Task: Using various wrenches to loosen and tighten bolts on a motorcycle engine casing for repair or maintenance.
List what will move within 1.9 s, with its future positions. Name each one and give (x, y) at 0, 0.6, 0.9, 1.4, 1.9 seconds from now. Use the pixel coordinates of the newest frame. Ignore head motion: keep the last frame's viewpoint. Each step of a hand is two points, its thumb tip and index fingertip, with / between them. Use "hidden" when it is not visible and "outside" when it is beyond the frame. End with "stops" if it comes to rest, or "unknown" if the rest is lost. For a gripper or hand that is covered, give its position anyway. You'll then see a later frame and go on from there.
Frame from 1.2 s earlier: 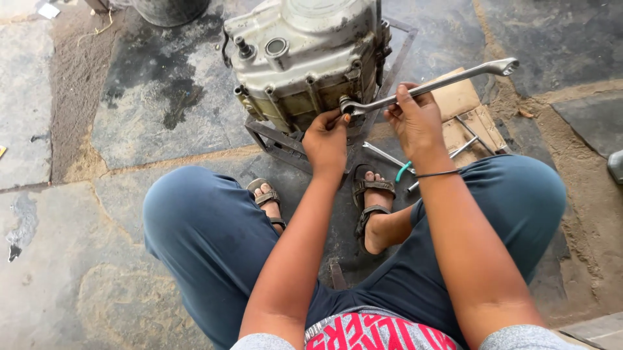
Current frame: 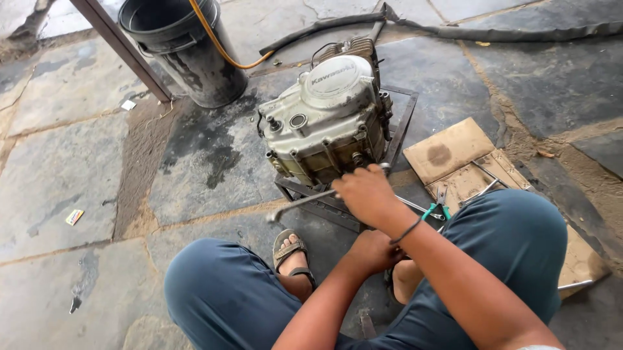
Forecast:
long silver double-ended ring wrench: (329, 192) (419, 91) (420, 100) (425, 97) (454, 106)
left hand: (406, 249)/(404, 241) (373, 158)/(361, 169) (367, 157)/(356, 167) (355, 155)/(361, 167) (349, 160)/(364, 165)
right hand: (346, 193)/(344, 191) (401, 110)/(397, 116) (403, 106)/(402, 110) (412, 100)/(410, 104) (447, 97)/(444, 101)

